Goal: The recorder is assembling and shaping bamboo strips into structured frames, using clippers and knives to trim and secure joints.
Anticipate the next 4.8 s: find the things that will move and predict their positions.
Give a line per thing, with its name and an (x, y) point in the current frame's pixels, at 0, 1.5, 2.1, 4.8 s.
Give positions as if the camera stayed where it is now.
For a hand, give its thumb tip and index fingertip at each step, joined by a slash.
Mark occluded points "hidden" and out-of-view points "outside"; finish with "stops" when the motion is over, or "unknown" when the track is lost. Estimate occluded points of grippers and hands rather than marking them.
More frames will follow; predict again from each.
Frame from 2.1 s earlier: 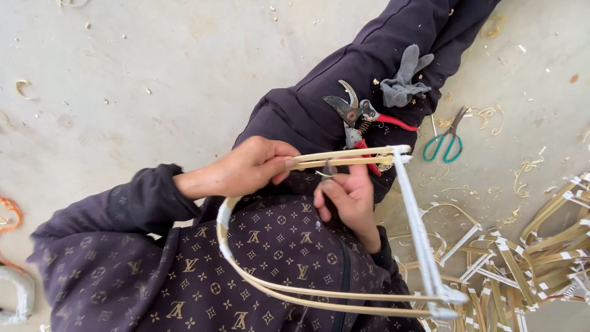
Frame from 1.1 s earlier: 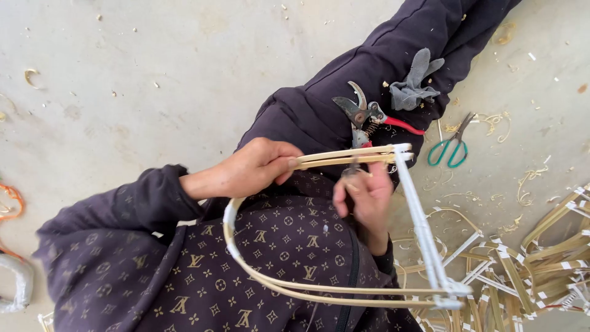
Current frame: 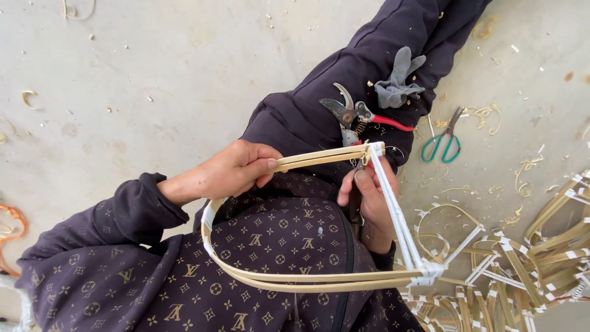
D-shaped bamboo frame with white crossbar: (309, 219) (428, 25) (466, 165) hidden
wooden-handled knife: (356, 189) (420, 175) (417, 175) (404, 192)
left hand: (274, 164)/(282, 177) (319, 59)/(323, 17) (337, 192)/(347, 166) unknown
right hand: (362, 171)/(357, 158) (460, 140)/(446, 101) (454, 143)/(439, 103) unknown

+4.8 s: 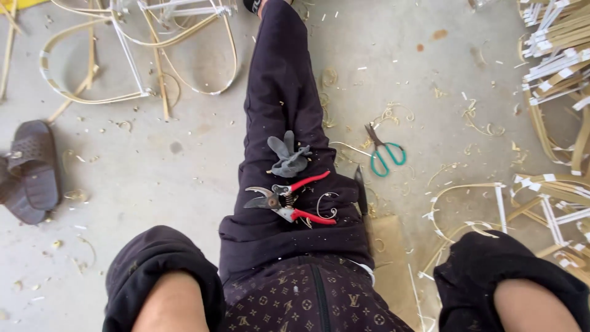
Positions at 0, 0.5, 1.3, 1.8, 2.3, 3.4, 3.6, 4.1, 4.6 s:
D-shaped bamboo frame with white crossbar: (468, 212) (468, 212) (446, 207) (379, 103) (247, 138) (213, 156) (162, 214) (247, 212) (252, 212)
green-handled scissors: (383, 151) (383, 151) (383, 151) (383, 151) (383, 151) (383, 151) (383, 151) (381, 145) (300, 192)

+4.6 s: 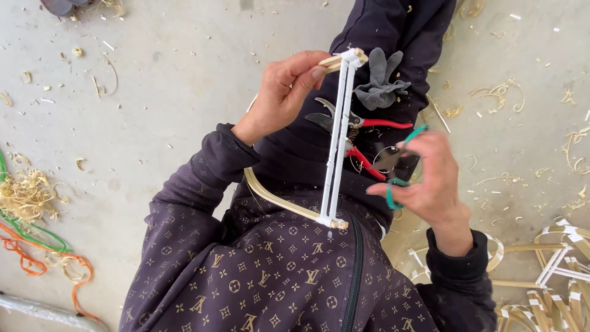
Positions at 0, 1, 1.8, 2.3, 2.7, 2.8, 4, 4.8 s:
D-shaped bamboo frame with white crossbar: (304, 152) (307, 162) (283, 201) (280, 212) (284, 215) (282, 218) (330, 149) (296, 208)
red-handled pruning shears: (355, 134) (355, 134) (353, 134) (450, 144) (376, 152) (368, 161) (406, 104) (495, 169)
green-handled scissors: (398, 166) (405, 158) (446, 123) stops
left hand: (320, 69)/(333, 62) (326, 88)/(345, 69) (322, 120)/(341, 103) (328, 139)/(346, 133) (334, 144)/(352, 136) (336, 149)/(354, 137) (294, 197)/(323, 153) (334, 134)/(353, 127)
right hand: (370, 188)/(409, 145) (391, 168)/(422, 141) (349, 154)/(363, 107) (410, 146)/(429, 124) (381, 167)/(387, 127) (374, 180)/(373, 135) (362, 124)/(371, 103) (443, 145)/(486, 126)

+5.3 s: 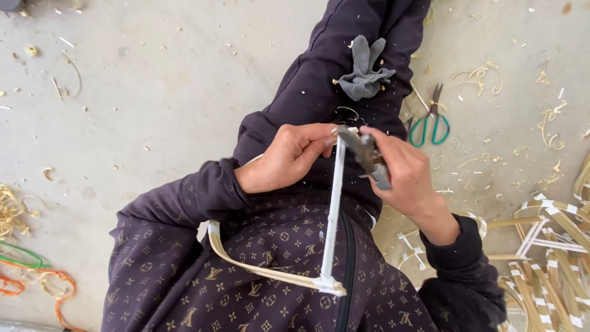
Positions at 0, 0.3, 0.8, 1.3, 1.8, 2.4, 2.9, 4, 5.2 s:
D-shaped bamboo frame with white crossbar: (286, 217) (287, 220) (282, 217) (279, 225) (274, 208) (346, 72) (384, 114) (436, 67) (255, 93)
red-handled pruning shears: (369, 157) (380, 158) (379, 150) (359, 160) (351, 143) (345, 186) stops
left hand: (331, 135)/(346, 131) (332, 137)/(349, 123) (326, 140)/(342, 130) (327, 155)/(345, 144) (320, 140)/(337, 130) (245, 64)/(239, 0) (335, 181)/(360, 100) (311, 106)/(329, 81) (314, 78)/(324, 62)
right hand: (374, 154)/(376, 125) (370, 163)/(372, 135) (367, 160)/(378, 126) (349, 163)/(355, 131) (349, 141)/(359, 137) (370, 125)/(365, 98) (374, 113)/(368, 93) (467, 123)/(460, 90) (457, 123)/(454, 105)

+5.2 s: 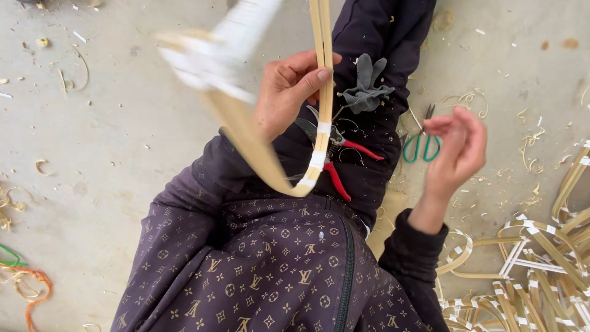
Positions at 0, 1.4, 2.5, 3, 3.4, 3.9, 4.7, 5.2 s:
D-shaped bamboo frame with white crossbar: (267, 88) (211, 96) (495, 111) (446, 40) outside outside stops
green-handled scissors: (422, 138) (364, 165) (404, 151) (440, 112) (479, 129) (421, 153) (436, 164) (436, 164)
left hand: (327, 74)/(336, 61) (341, 75)/(357, 63) (360, 151)/(364, 120) (352, 101)/(353, 68) outside outside (408, 25)/outside outside
right hand: (453, 127)/(450, 112) (343, 180)/(365, 151) (406, 126)/(415, 111) (409, 109)/(410, 97) (447, 118)/(459, 107) (417, 141)/(429, 137) outside outside

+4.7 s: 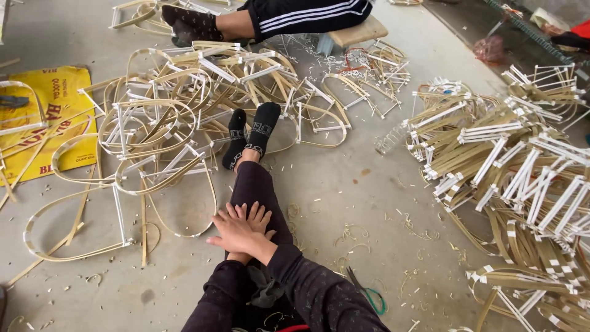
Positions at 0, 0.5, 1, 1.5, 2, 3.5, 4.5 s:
green-handled scissors: (366, 293) (366, 293) (366, 293) (366, 293) (354, 281) (341, 273) (341, 273)
left hand: (275, 234)/(269, 210) (264, 221)/(262, 206) (252, 220)/(255, 211) (264, 239)/(265, 225) (253, 231)/(257, 219) (239, 231)/(243, 223) (233, 224)/(236, 218)
right hand: (243, 226)/(256, 205) (202, 269)/(203, 255) (202, 284)/(205, 270) (209, 245)/(206, 231) (348, 292)/(353, 278) outside unknown

